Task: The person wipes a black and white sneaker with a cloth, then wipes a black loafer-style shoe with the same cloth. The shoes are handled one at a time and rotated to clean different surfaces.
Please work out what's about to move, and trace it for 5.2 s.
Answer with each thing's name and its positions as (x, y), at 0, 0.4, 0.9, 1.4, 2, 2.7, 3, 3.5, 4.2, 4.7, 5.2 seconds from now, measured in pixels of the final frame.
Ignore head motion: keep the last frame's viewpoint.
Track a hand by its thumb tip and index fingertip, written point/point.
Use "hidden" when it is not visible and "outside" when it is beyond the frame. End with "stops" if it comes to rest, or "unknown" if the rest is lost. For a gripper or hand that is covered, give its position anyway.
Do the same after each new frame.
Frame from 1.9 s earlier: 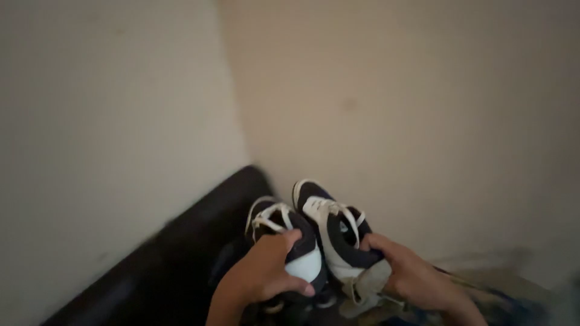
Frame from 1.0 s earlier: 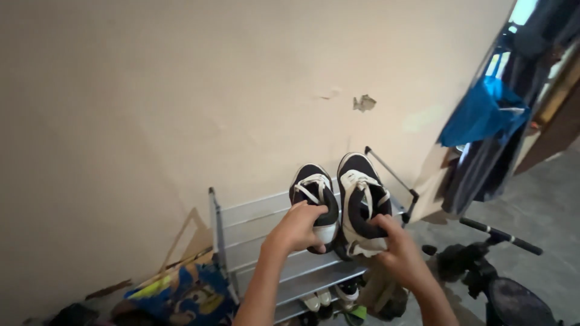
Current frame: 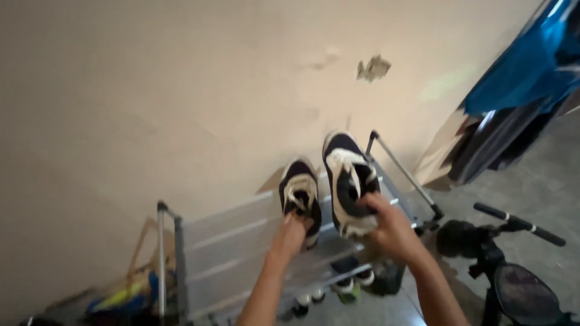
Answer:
black and white sneaker: (351, 184) (332, 174) (336, 178) (348, 190) (340, 208) (358, 201) (332, 171) (315, 179) (331, 202) (312, 189) (267, 175)
grey-beige cloth: (373, 245) (382, 240) (450, 143) (342, 133) (378, 161) (390, 131) (352, 203) (354, 199) (363, 166) (411, 190) (320, 195)
left hand: (303, 228)/(310, 223) (306, 173)/(324, 170) (326, 170)/(329, 157) (367, 199)/(334, 147) (361, 244)/(320, 186) (370, 242)/(347, 181) (351, 208)/(319, 159) (336, 204)/(297, 172) (331, 201)/(300, 174) (289, 179)/(295, 173) (273, 175)/(247, 182)
right hand: (357, 233)/(357, 210) (385, 237)/(369, 207) (468, 97)/(442, 93) (338, 141)/(336, 128) (393, 132)/(375, 133) (390, 133)/(372, 119) (358, 200)/(332, 186) (341, 222)/(319, 205) (368, 157)/(349, 155) (419, 146)/(403, 133) (336, 218)/(317, 190)

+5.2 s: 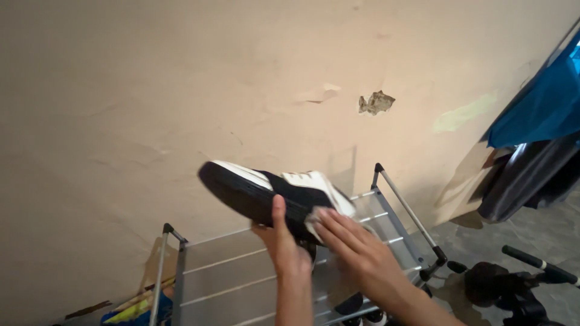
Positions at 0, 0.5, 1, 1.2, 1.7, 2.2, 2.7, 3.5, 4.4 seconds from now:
black and white sneaker: (276, 199) (263, 209) (256, 210) (257, 199) (264, 202) (266, 209) (295, 217) (291, 217) (274, 212)
grey-beige cloth: (323, 226) (307, 226) (320, 231) (331, 207) (347, 242) (339, 215) (353, 230) (333, 234) (359, 233)
left hand: (279, 201)/(259, 204) (270, 204)/(247, 214) (265, 207)/(243, 216) (265, 203)/(243, 211) (224, 222)/(251, 193) (243, 220)/(271, 193) (255, 215)/(283, 194) (251, 202)/(277, 177) (236, 206)/(261, 185)
right hand: (338, 252)/(319, 221) (335, 245)/(307, 223) (350, 245)/(318, 223) (343, 220)/(330, 190) (370, 214)/(362, 188) (309, 243)/(310, 204) (332, 233)/(333, 218) (332, 217)/(318, 194) (380, 184)/(363, 184)

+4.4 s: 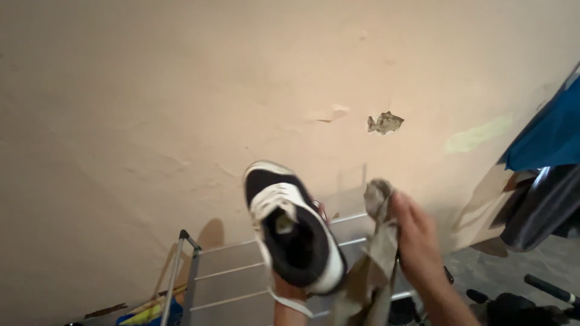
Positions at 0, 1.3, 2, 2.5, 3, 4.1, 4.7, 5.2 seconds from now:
black and white sneaker: (292, 226) (332, 247) (311, 243) (324, 244) (346, 267) (328, 239) (346, 242) (351, 248)
grey-beige cloth: (375, 249) (354, 189) (366, 201) (374, 210) (392, 257) (355, 213) (382, 213) (381, 194)
left hand: (256, 219)/(280, 200) (316, 279)/(321, 265) (290, 233)/(304, 224) (309, 248)/(291, 220) (328, 290)/(327, 226) (322, 245)/(296, 198) (338, 252)/(315, 206) (341, 251)/(318, 203)
right hand: (395, 200)/(380, 201) (371, 178)/(356, 166) (333, 247)/(324, 222) (386, 167)/(370, 163) (339, 183)/(347, 200) (334, 153)/(327, 158) (376, 143)/(361, 154) (375, 160)/(368, 162)

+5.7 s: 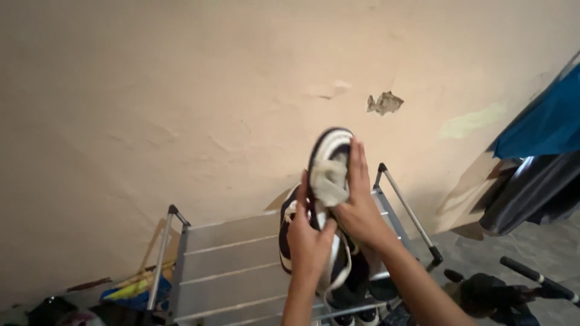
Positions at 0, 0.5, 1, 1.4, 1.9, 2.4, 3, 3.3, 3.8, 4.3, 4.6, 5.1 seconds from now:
black and white sneaker: (332, 214) (336, 217) (332, 215) (329, 218) (324, 214) (323, 216) (320, 222) (313, 218) (294, 207) (304, 212) stops
grey-beige cloth: (330, 183) (409, 173) (356, 219) (320, 185) (324, 174) (315, 183) (348, 207) (342, 205) (353, 250) (339, 220) (360, 226) (359, 207)
left hand: (333, 214)/(300, 172) (329, 221)/(301, 182) (327, 219)/(300, 182) (324, 227)/(300, 189) (321, 225)/(291, 181) (319, 221)/(290, 179) (313, 224)/(289, 186) (303, 219)/(279, 188) (285, 211)/(257, 185) (292, 216)/(268, 187) (293, 215)/(281, 189) (290, 213)/(282, 190)
right hand: (321, 189)/(356, 138) (462, 130)/(423, 119) (369, 219)/(343, 203) (337, 188)/(333, 174) (343, 181)/(338, 166) (333, 184)/(326, 168) (353, 194)/(344, 183) (345, 205)/(336, 195) (351, 231)/(338, 215) (341, 205)/(327, 197) (365, 202)/(354, 191) (361, 182)/(349, 170)

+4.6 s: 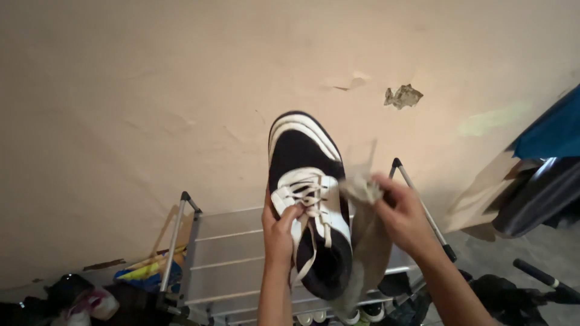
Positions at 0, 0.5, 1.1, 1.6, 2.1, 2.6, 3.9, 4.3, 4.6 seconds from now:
black and white sneaker: (308, 203) (307, 203) (295, 194) (291, 194) (282, 188) (286, 180) (290, 184) (267, 184) (268, 198)
grey-beige cloth: (364, 222) (364, 203) (331, 210) (334, 203) (341, 223) (345, 247) (317, 215) (323, 206) (349, 231)
left hand: (297, 206)/(288, 181) (295, 205)/(288, 182) (280, 198)/(278, 184) (274, 196)/(276, 187) (269, 192)/(262, 181) (270, 186)/(240, 175) (290, 184)/(283, 169) (277, 181)/(236, 178) (247, 186)/(238, 186)
right hand: (371, 199)/(360, 186) (368, 178)/(357, 165) (341, 208)/(322, 195) (343, 211)/(333, 192) (350, 211)/(344, 194) (342, 215)/(339, 204) (334, 219)/(332, 193) (341, 204)/(338, 181) (362, 239)/(350, 211)

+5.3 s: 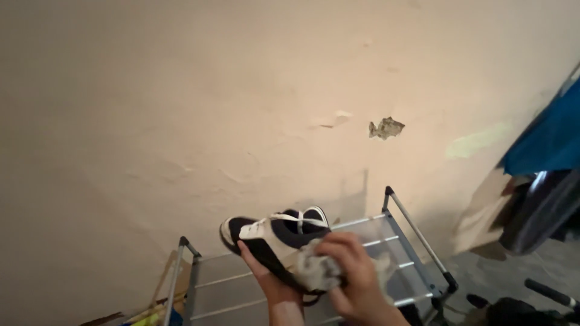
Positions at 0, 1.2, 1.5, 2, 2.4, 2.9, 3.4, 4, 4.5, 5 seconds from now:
black and white sneaker: (274, 245) (288, 247) (280, 261) (279, 242) (277, 259) (267, 255) (268, 258) (265, 264) (266, 269) (264, 257)
grey-beige cloth: (317, 269) (327, 269) (333, 250) (342, 295) (339, 242) (332, 277) (325, 259) (307, 273) (303, 295) (306, 282)
left hand: (239, 245)/(267, 221) (250, 228)/(274, 215) (302, 234)/(306, 229) (234, 242)/(260, 215) (266, 234)/(287, 218) (288, 228)/(301, 221) (284, 245)/(300, 229) (287, 253)/(302, 242) (272, 250)/(292, 233) (272, 237)/(283, 219)
right hand: (338, 269)/(336, 245) (336, 259)/(327, 240) (332, 252)/(329, 235) (343, 276)/(340, 255) (339, 248)/(336, 235) (328, 283)/(324, 263) (334, 264)/(321, 241) (317, 261)/(307, 246) (312, 286)/(303, 273) (309, 278)/(308, 259)

